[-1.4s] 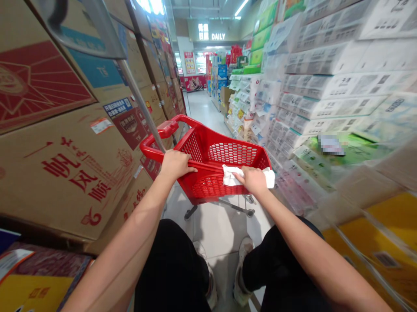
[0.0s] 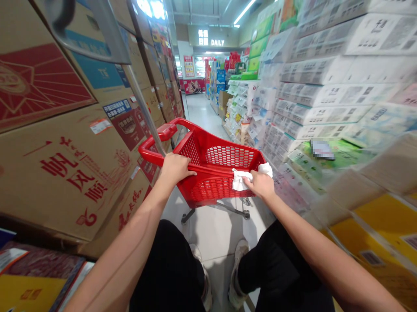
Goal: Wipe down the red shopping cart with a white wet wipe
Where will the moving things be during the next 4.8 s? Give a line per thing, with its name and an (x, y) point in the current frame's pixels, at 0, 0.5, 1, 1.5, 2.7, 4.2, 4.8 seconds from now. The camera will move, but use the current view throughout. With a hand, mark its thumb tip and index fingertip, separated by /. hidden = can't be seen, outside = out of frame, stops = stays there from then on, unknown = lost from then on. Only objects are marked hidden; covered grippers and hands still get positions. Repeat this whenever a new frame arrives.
white wet wipe: (251, 178) (212, 174) (248, 178) (225, 177) (229, 177) (242, 178) (218, 174)
right hand: (244, 177)/(252, 178) (197, 169)/(206, 171) (242, 178)/(250, 179) (211, 172)/(215, 172) (215, 173)/(220, 173) (236, 177)/(242, 178) (204, 168)/(208, 169)

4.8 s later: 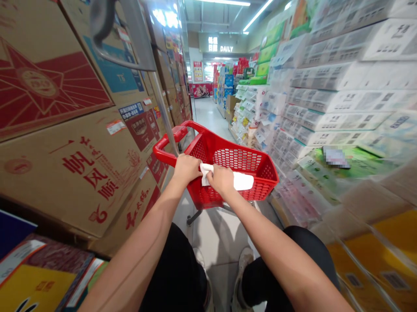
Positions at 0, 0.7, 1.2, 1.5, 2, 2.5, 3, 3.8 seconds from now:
white wet wipe: (226, 178) (255, 181) (225, 178) (248, 184) (256, 184) (237, 179) (258, 184) (237, 192)
left hand: (205, 170)/(197, 168) (203, 172)/(193, 166) (203, 172)/(194, 166) (202, 172)/(193, 166) (204, 171)/(195, 165) (204, 171)/(194, 164) (204, 168)/(194, 163) (213, 167)/(196, 156)
right hand: (212, 171)/(215, 172) (252, 181)/(258, 183) (213, 173)/(220, 175) (239, 181)/(246, 182) (250, 182)/(256, 183) (225, 175)/(231, 175) (255, 184)/(261, 185) (231, 191)/(238, 192)

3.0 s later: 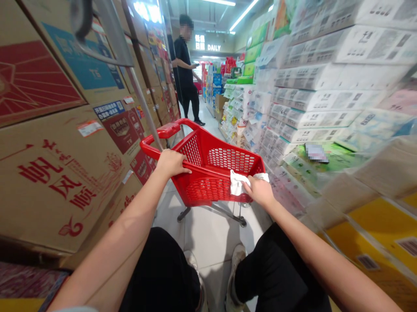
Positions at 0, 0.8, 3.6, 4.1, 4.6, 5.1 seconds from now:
white wet wipe: (246, 182) (226, 191) (211, 200) (215, 200) (207, 202) (212, 201)
left hand: (191, 169)/(182, 164) (201, 167)/(182, 156) (195, 175)/(192, 164) (193, 176)/(190, 164) (190, 177)/(189, 165) (188, 178)/(189, 165)
right hand: (243, 182)/(249, 183) (220, 191)/(227, 191) (197, 207)/(205, 202) (216, 205)/(224, 201) (199, 209)/(204, 205) (204, 208)/(209, 205)

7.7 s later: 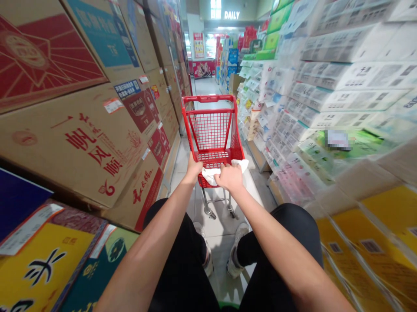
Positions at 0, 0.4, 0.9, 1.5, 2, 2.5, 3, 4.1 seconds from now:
red shopping cart: hidden (214, 144) (214, 145) (218, 144) (220, 144) (220, 144) (221, 144) (223, 146)
right hand: (217, 173)/(223, 171) (225, 173)/(230, 169) (213, 177)/(219, 173) (214, 177)/(219, 173) (223, 173)/(229, 170) (213, 173)/(218, 170) (227, 172)/(233, 168) (209, 174)/(218, 171)

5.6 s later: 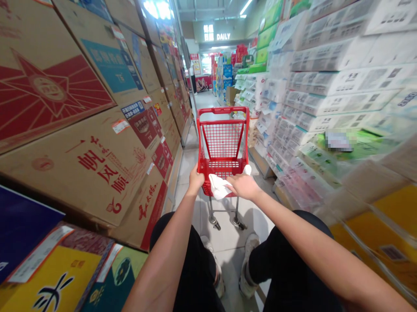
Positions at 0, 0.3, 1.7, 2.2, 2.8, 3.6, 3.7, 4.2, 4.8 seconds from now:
red shopping cart: hidden (224, 155) hidden (218, 154) (218, 157) (223, 161) (223, 162) (230, 161) (231, 160)
white wet wipe: (225, 184) (233, 184) (218, 176) (214, 182) (215, 176) (229, 167) (229, 168) (209, 178) (228, 171)
right hand: (225, 186)/(230, 183) (236, 184)/(240, 181) (215, 183)/(222, 180) (217, 186)/(223, 175) (216, 175)/(223, 167) (229, 166)/(238, 161) (229, 167)/(238, 162) (201, 180)/(211, 175) (224, 170)/(235, 166)

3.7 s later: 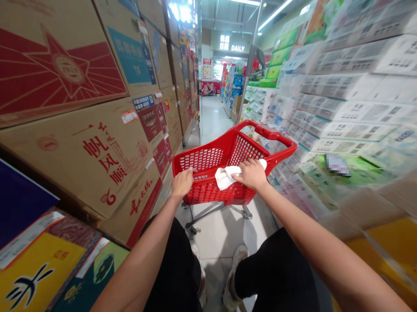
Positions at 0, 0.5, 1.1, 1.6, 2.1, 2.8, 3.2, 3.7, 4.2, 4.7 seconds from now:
red shopping cart: (227, 168) (234, 169) (235, 168) (233, 167) (236, 166) stops
white wet wipe: (232, 175) (210, 183) (230, 178) (222, 178) (218, 180) (245, 174) (217, 180) (238, 176) (210, 182) (243, 176)
left hand: (190, 169)/(197, 172) (197, 168)/(198, 172) (201, 168)/(200, 175) (198, 167)/(196, 174) (205, 167)/(204, 172) (204, 167)/(202, 174) (205, 168)/(204, 175) (203, 168)/(200, 174) (199, 164)/(201, 169) (198, 164)/(200, 174)
right hand: (232, 175)/(241, 171) (203, 184)/(213, 180) (227, 177)/(238, 174) (223, 177)/(233, 174) (216, 179)/(226, 176) (243, 171)/(253, 169) (201, 183)/(210, 180) (238, 173)/(248, 171) (206, 180)/(216, 179) (243, 174)/(253, 171)

